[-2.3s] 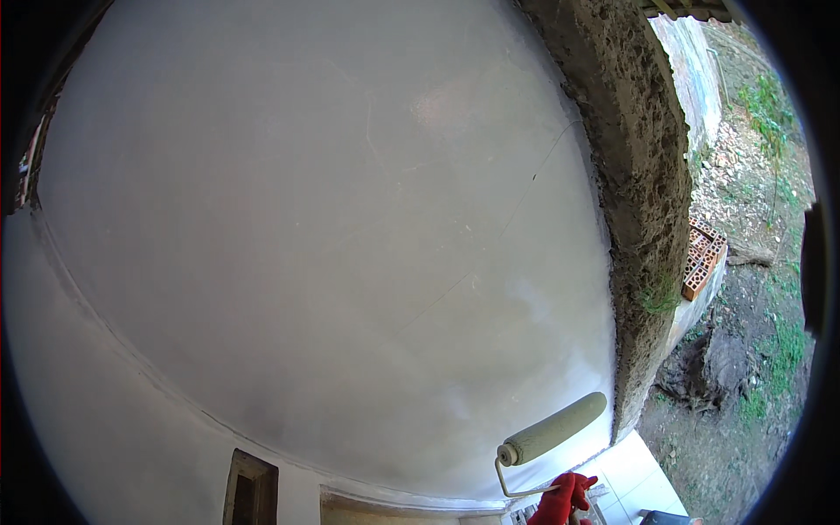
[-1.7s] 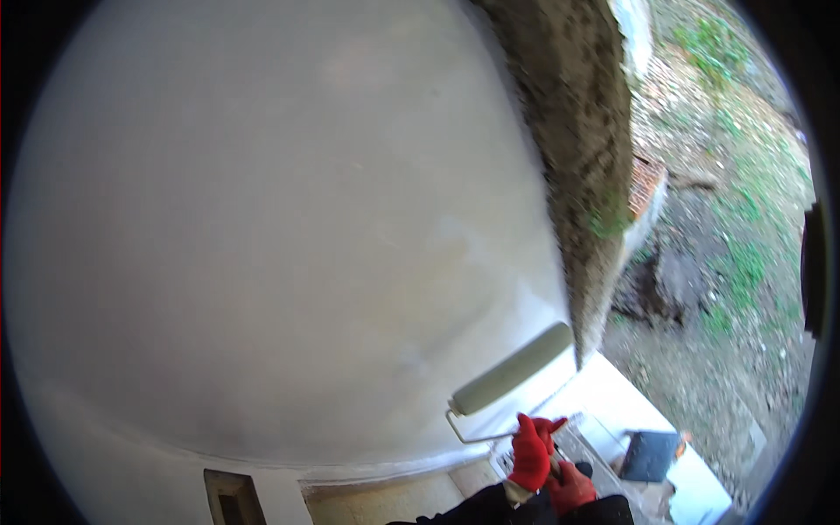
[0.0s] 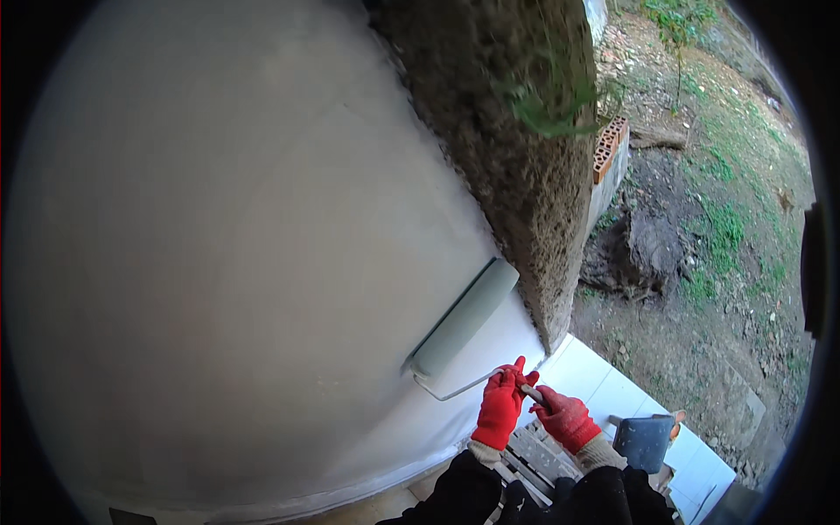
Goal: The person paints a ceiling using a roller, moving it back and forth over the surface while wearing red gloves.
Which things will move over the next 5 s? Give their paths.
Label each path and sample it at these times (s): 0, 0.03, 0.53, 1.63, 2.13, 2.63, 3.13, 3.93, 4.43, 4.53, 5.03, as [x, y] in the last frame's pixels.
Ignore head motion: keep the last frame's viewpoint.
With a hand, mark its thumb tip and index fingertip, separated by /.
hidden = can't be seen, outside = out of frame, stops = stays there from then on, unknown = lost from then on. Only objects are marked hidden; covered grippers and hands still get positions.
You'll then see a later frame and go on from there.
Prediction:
paint roller: [462, 319] [460, 315] [379, 259] [221, 192] [400, 307] [459, 350] [480, 353] [473, 339] [440, 298] [426, 284] [269, 146]
left hand: [510, 370]/[515, 370] [508, 370]/[513, 370] [457, 349]/[468, 348] [302, 400]/[329, 423] [458, 387]/[471, 392] [503, 418]/[513, 421] [512, 402]/[516, 404] [510, 387]/[515, 388] [495, 369]/[505, 368] [485, 365]/[497, 364] [359, 294]/[375, 294]
right hand: [534, 409]/[536, 392] [534, 409]/[536, 391] [501, 405]/[502, 373] [434, 488]/[424, 439] [501, 454]/[507, 426] [530, 472]/[538, 445] [537, 446]/[540, 426] [537, 426]/[540, 410] [529, 419]/[534, 393] [522, 419]/[526, 392] [455, 403]/[460, 332]

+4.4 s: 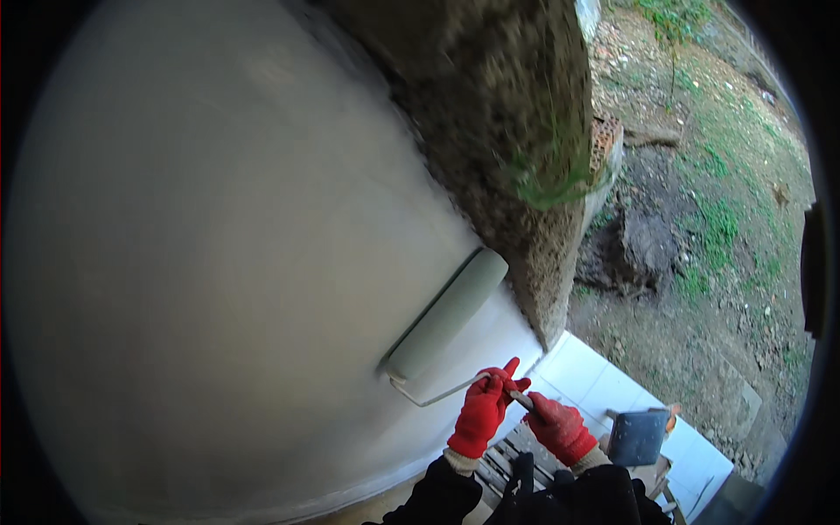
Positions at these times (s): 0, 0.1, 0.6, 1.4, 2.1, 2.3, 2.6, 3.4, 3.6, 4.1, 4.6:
paint roller: [446, 316] [434, 306] [302, 206] hidden hidden hidden hidden hidden hidden [500, 436] [472, 390]
left hand: [496, 377]/[504, 376] [487, 375]/[497, 375] [396, 341]/[410, 343] unknown
right hand: [526, 419]/[530, 397] [520, 420]/[523, 397] [466, 413]/[470, 362] unknown

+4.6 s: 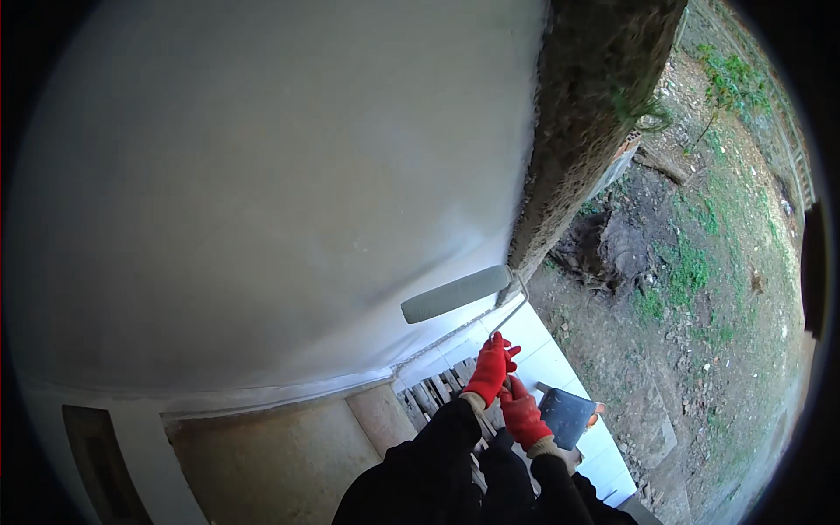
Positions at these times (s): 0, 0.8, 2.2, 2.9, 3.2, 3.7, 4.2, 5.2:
paint roller: [457, 294] [437, 239] hidden hidden hidden hidden hidden [417, 297]
left hand: [495, 332]/[509, 343] [490, 281]/[504, 287] unknown
right hand: [502, 389]/[507, 375] [502, 342]/[503, 322] unknown

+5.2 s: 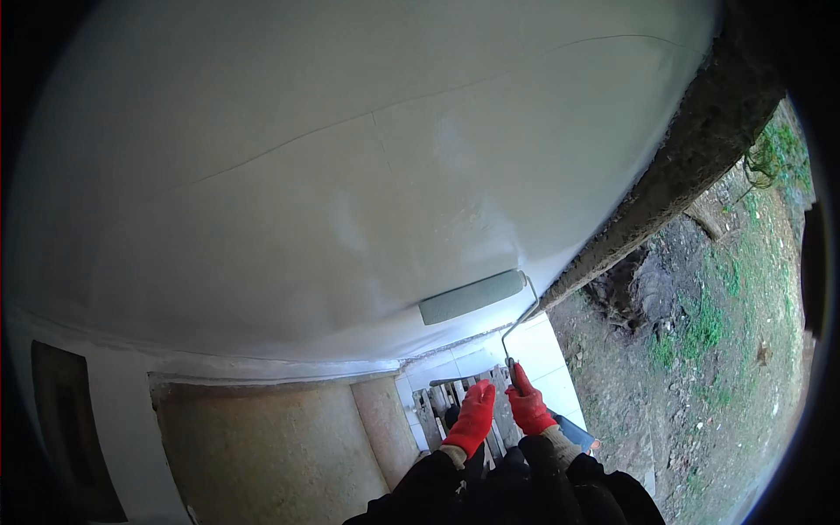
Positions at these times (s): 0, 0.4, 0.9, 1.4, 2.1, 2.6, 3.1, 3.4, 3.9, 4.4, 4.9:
paint roller: [472, 297] [476, 280] [495, 139] hidden hidden hidden hidden hidden [629, 307] [545, 287] [540, 272]
left hand: [491, 388]/[485, 381] [517, 339]/[520, 333] [567, 248]/[581, 250] unknown
right hand: [508, 392]/[517, 366] [512, 388]/[524, 359] [535, 333]/[554, 281] unknown

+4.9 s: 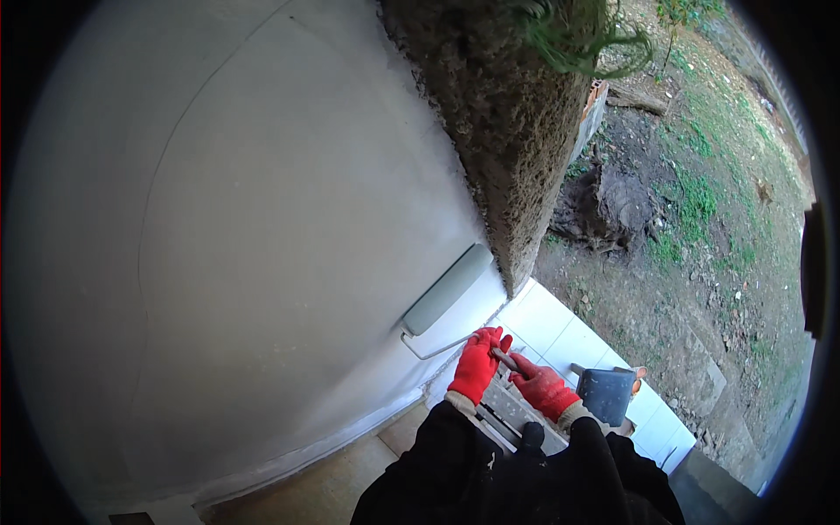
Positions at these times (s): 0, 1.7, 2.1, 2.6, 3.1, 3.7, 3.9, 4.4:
paint roller: [448, 290] hidden hidden hidden [362, 293] [454, 309] [449, 295] [444, 275]

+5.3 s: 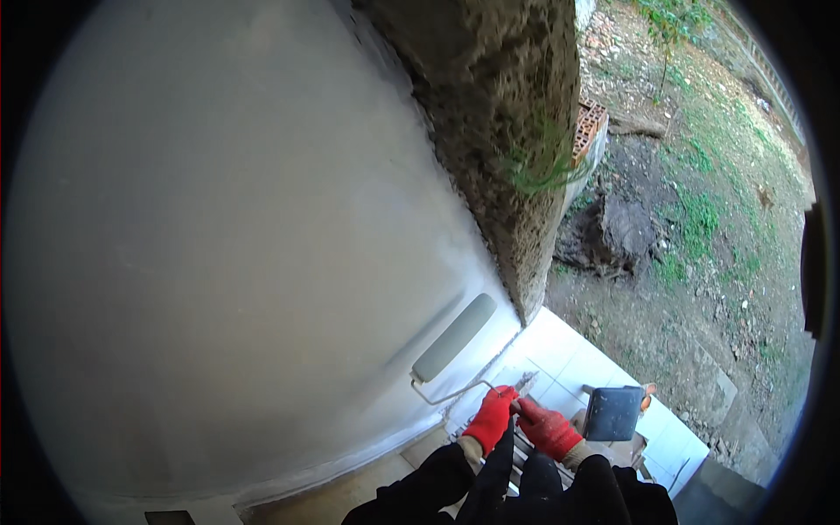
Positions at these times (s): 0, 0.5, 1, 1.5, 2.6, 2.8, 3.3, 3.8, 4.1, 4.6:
paint roller: [454, 337] [460, 317] [454, 300] [384, 247] [468, 340] [472, 336] [465, 322] [456, 307] [433, 292] [307, 208]
left hand: [508, 387]/[514, 388] [506, 358]/[513, 363] [505, 355]/[510, 357] [479, 343]/[486, 350] [517, 407]/[529, 403] [514, 387]/[527, 388] [502, 361]/[512, 361] [500, 360]/[510, 362] [492, 358]/[502, 361] [431, 343]/[451, 342]
right hand: [521, 421]/[519, 402] [523, 391]/[518, 371] [521, 390]/[520, 366] [498, 393]/[494, 351] [527, 441]/[529, 411] [524, 418]/[524, 393] [516, 387]/[514, 367] [516, 392]/[515, 368] [512, 398]/[509, 370] [467, 399]/[461, 353]

